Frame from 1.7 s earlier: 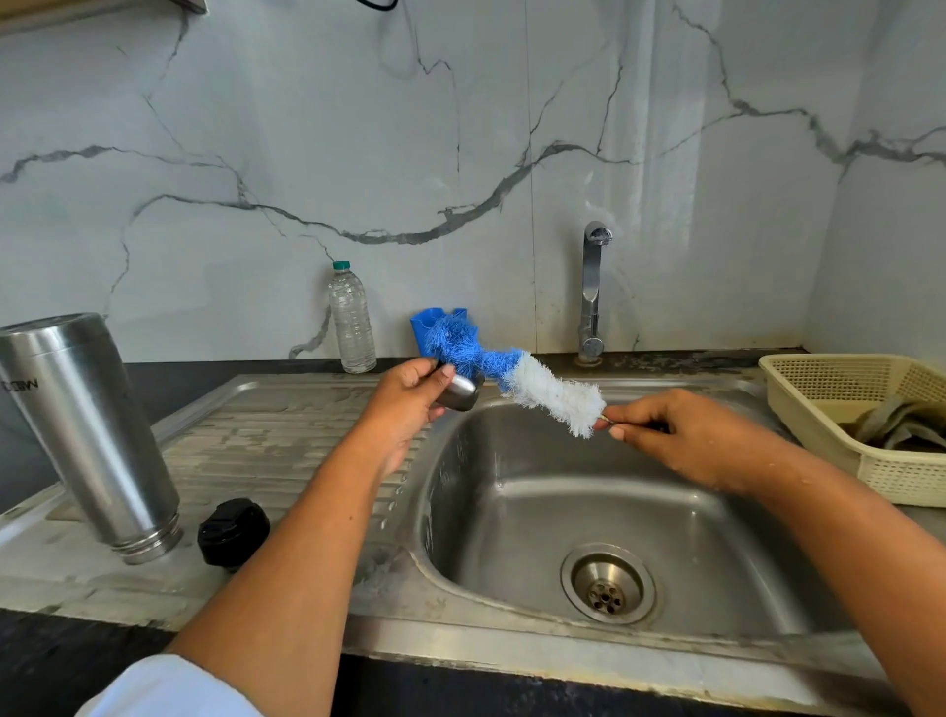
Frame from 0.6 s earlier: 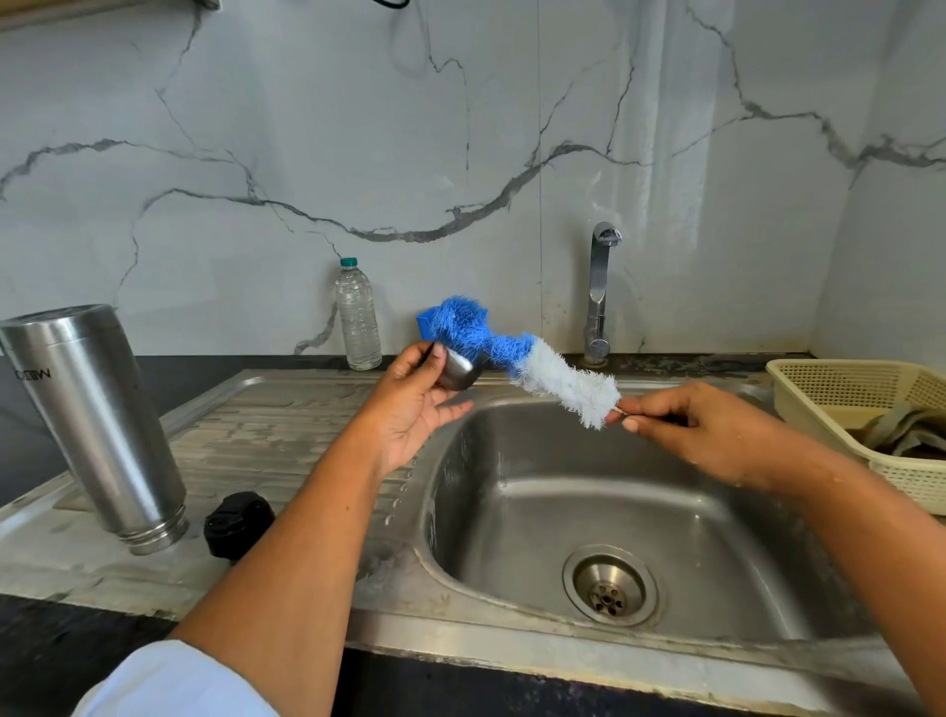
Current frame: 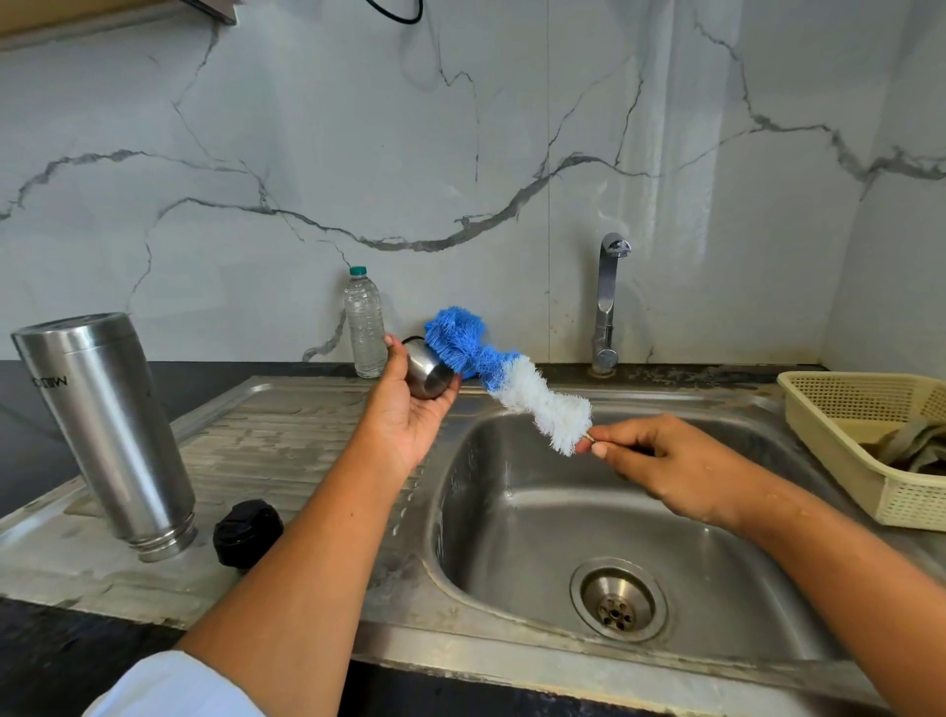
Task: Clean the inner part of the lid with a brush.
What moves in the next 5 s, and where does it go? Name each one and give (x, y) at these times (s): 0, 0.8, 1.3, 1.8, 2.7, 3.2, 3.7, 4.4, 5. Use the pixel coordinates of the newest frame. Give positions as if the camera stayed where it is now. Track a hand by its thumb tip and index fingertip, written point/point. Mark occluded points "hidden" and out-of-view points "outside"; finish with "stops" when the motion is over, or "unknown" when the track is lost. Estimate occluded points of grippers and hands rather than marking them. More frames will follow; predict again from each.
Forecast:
blue and white bottle brush: (538, 398) (537, 390) (536, 389) (536, 404) (542, 392) (533, 405) (551, 382) (531, 405) (532, 415)
steel cup-shaped thermos lid: (426, 370) (441, 367) (447, 370) (425, 368) (453, 371) (434, 374) (444, 342) (427, 366) (419, 372)
left hand: (400, 333)/(429, 346) (443, 355)/(445, 362) (441, 355)/(446, 364) (428, 350)/(430, 361) (443, 353)/(453, 361) (428, 348)/(442, 357) (436, 343)/(448, 347) (419, 345)/(439, 345) (415, 345)/(428, 354)
right hand: (593, 447)/(569, 446) (589, 441)/(564, 439) (584, 439)/(558, 432) (584, 449)/(560, 451) (586, 443)/(561, 436) (581, 456)/(558, 452) (593, 433)/(567, 433) (576, 457)/(552, 460) (573, 465)/(552, 474)

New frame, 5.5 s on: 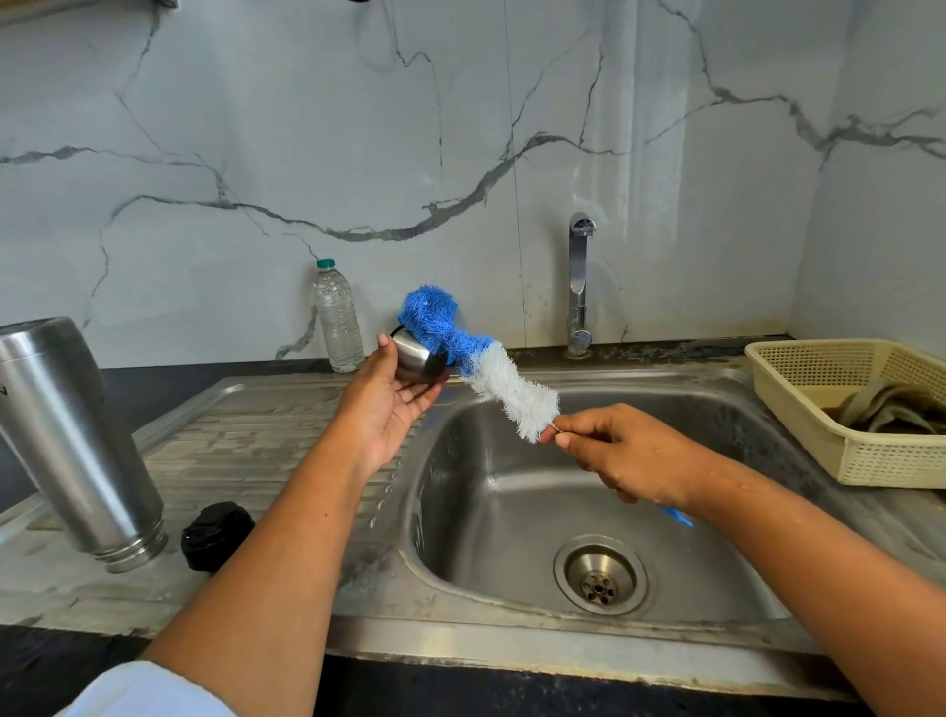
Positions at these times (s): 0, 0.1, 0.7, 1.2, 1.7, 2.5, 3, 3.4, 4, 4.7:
steel cup-shaped thermos lid: (417, 356) (424, 366) (411, 357) (405, 349) (407, 374) (410, 366) (391, 353) (420, 358) (423, 378) (432, 368)
left hand: (390, 341)/(416, 348) (397, 342)/(420, 352) (385, 331)/(402, 348) (382, 331)/(413, 333) (391, 341)/(410, 357) (397, 342)/(414, 354) (388, 324)/(396, 337) (404, 333)/(423, 337) (414, 357)/(428, 359) (413, 346)/(434, 358)

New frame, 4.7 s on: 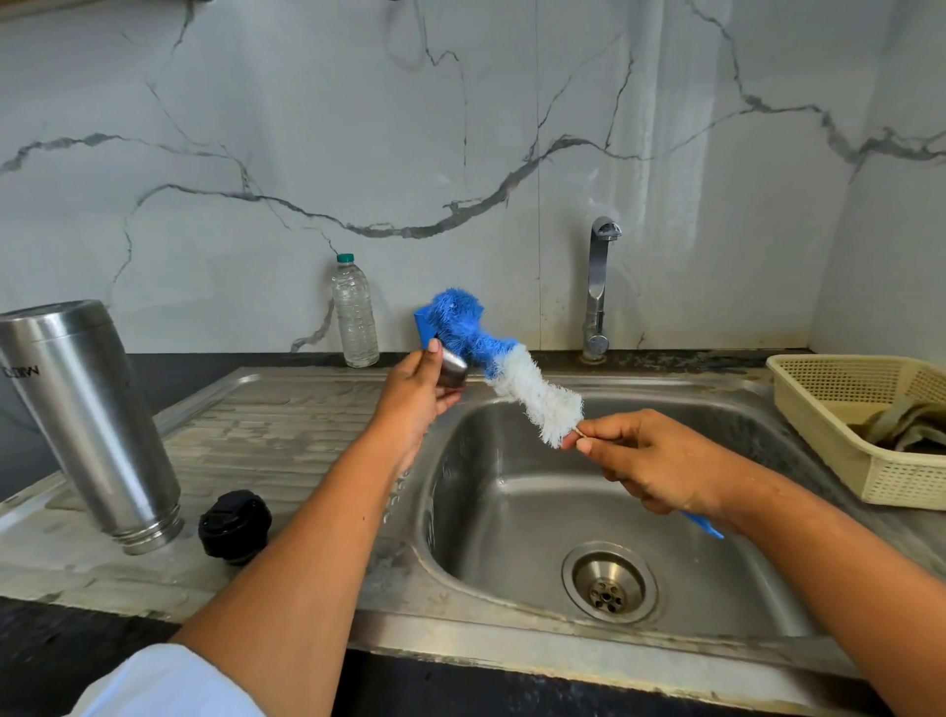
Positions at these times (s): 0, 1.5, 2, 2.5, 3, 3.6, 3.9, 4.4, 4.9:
steel cup-shaped thermos lid: (449, 367) (411, 346) (451, 362) (414, 333) (433, 334) (439, 347) (446, 356) (442, 355) (457, 365)
left hand: (431, 343)/(451, 357) (400, 342)/(414, 346) (435, 350)/(448, 353) (391, 335)/(413, 339) (410, 337)/(427, 339) (421, 344)/(437, 347) (429, 350)/(442, 353) (424, 347)/(436, 352) (436, 359)/(448, 369)
right hand: (578, 439)/(557, 449) (568, 436)/(547, 451) (560, 433)/(541, 447) (574, 417)/(556, 443) (574, 416)/(558, 446) (573, 426)/(558, 453) (577, 427)/(562, 455) (581, 427)/(565, 452) (569, 428)/(555, 450)

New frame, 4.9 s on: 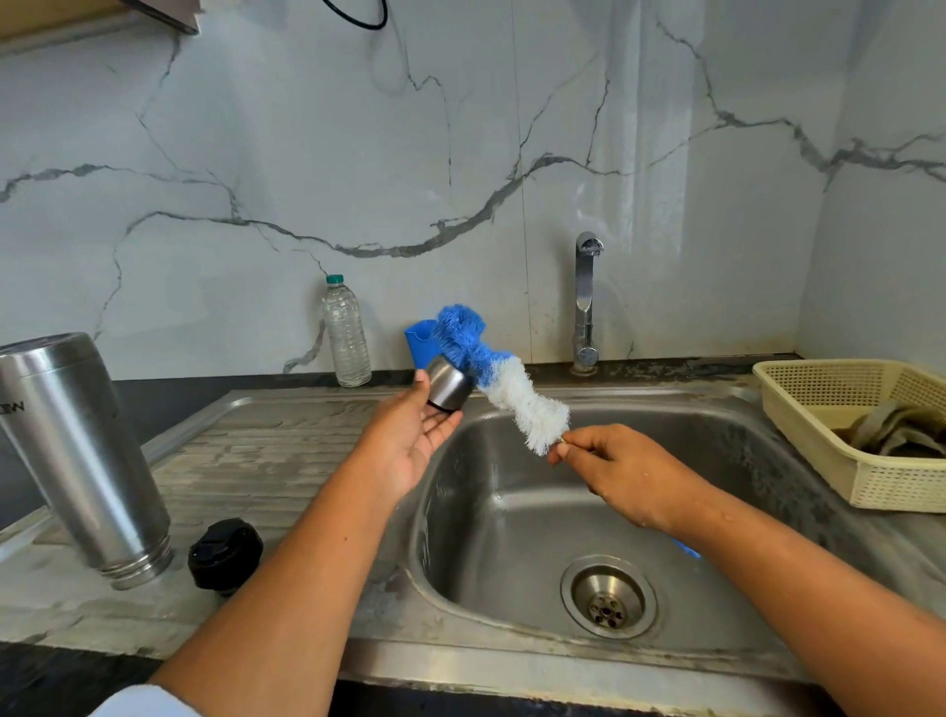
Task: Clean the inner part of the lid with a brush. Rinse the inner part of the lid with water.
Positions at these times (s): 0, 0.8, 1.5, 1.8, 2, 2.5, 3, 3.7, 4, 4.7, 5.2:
blue and white bottle brush: (526, 402) (545, 390) (554, 387) (524, 340) (491, 286) (449, 274) (442, 286) stops
steel cup-shaped thermos lid: (448, 383) (440, 379) (404, 380) (398, 375) (387, 378) (388, 382) (396, 379) (394, 377) (397, 379) (485, 385) (611, 353)
left hand: (426, 378)/(439, 387) (431, 363)/(433, 371) (374, 358)/(386, 374) (370, 361)/(385, 382) (370, 367)/(387, 388) (368, 374)/(392, 392) (378, 374)/(399, 389) (376, 369)/(396, 387) (377, 371)/(397, 388) (477, 368)/(473, 368) (582, 323)/(591, 341)
right hand: (559, 444)/(546, 466) (581, 427)/(568, 438) (607, 426)/(604, 413) (595, 365)/(577, 358) (548, 281)/(526, 275) (467, 237)/(464, 239) (451, 255)/(451, 257) (472, 275)/(431, 251) (469, 276)/(425, 248) (516, 431)/(510, 346) (595, 370)/(618, 348)

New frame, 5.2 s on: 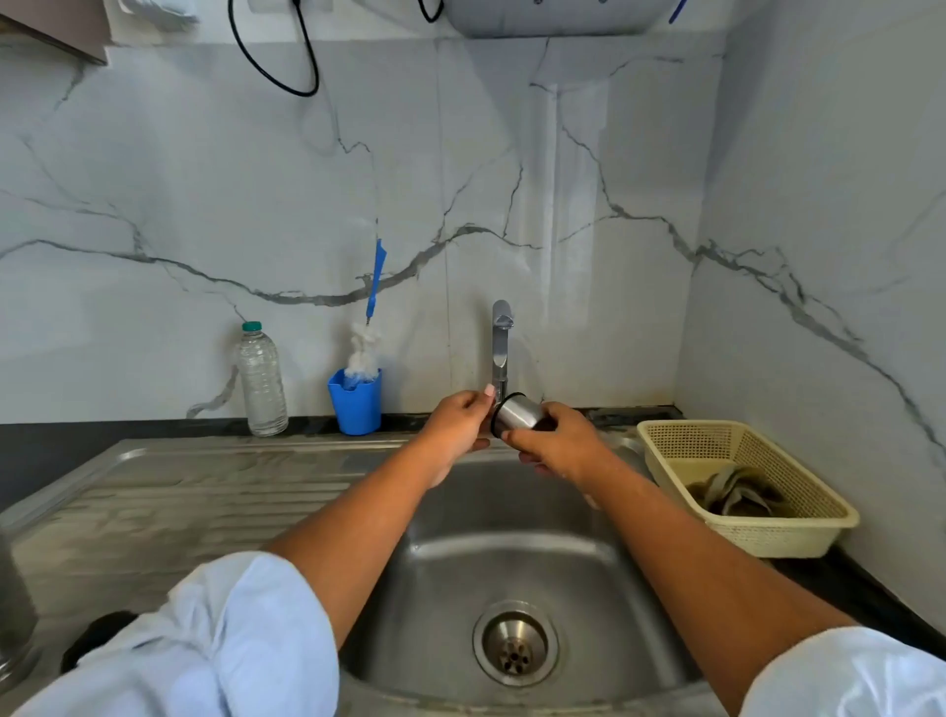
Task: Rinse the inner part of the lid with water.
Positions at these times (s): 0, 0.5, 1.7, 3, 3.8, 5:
steel cup-shaped thermos lid: (519, 417) (517, 429) (498, 436) (513, 440) (510, 465) (299, 570)
left hand: (494, 389)/(502, 403) (485, 404)/(513, 382) (491, 422)/(496, 422) (488, 405)/(503, 399) (484, 445)/(498, 437) (246, 559)/(274, 479)
right hand: (503, 435)/(525, 413) (513, 414)/(526, 418) (482, 443)/(510, 420) (492, 457)/(520, 424) (509, 485)/(514, 442) (275, 584)/(312, 513)

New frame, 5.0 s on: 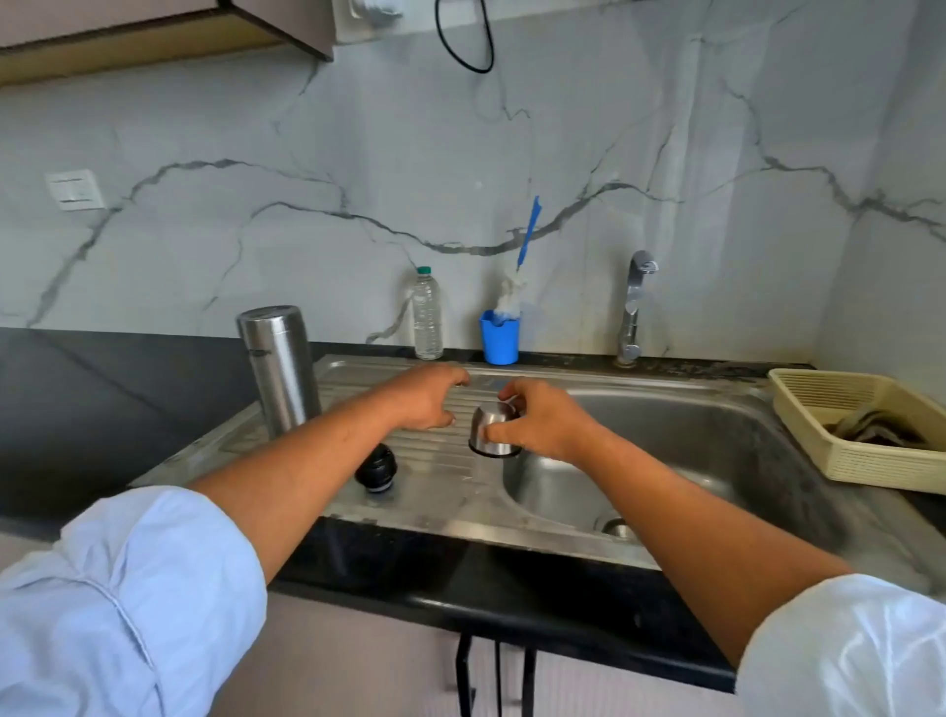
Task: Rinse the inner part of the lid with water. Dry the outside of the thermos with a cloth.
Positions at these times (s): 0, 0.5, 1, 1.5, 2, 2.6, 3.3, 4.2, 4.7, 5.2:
steel cup-shaped thermos lid: (494, 430) (429, 471) stops
steel thermos: (281, 373) (281, 373) (281, 373) (281, 373) (288, 394) (345, 320) (647, 367) (619, 381) (613, 375) (600, 378)
olive-brown cloth: (878, 429) (878, 429) (878, 429) (878, 429) (878, 429) (878, 429) (878, 429) (847, 430) (838, 311) (685, 412)
left hand: (454, 422)/(468, 374) (368, 433)/(391, 395) (414, 427)/(423, 397) (379, 381)/(382, 333) (322, 349)/(237, 309) (376, 289)/(322, 264) (659, 354)/(614, 333) (629, 377)/(595, 358) (623, 368)/(593, 353) (605, 356)/(593, 354)
right hand: (483, 434)/(498, 398) (415, 483)/(432, 435) (467, 428)/(475, 421) (419, 392)/(426, 351) (373, 380)/(384, 338) (448, 365)/(458, 323) (666, 418)/(681, 372) (848, 436)/(847, 431) (849, 314)/(854, 300) (682, 393)/(677, 398)

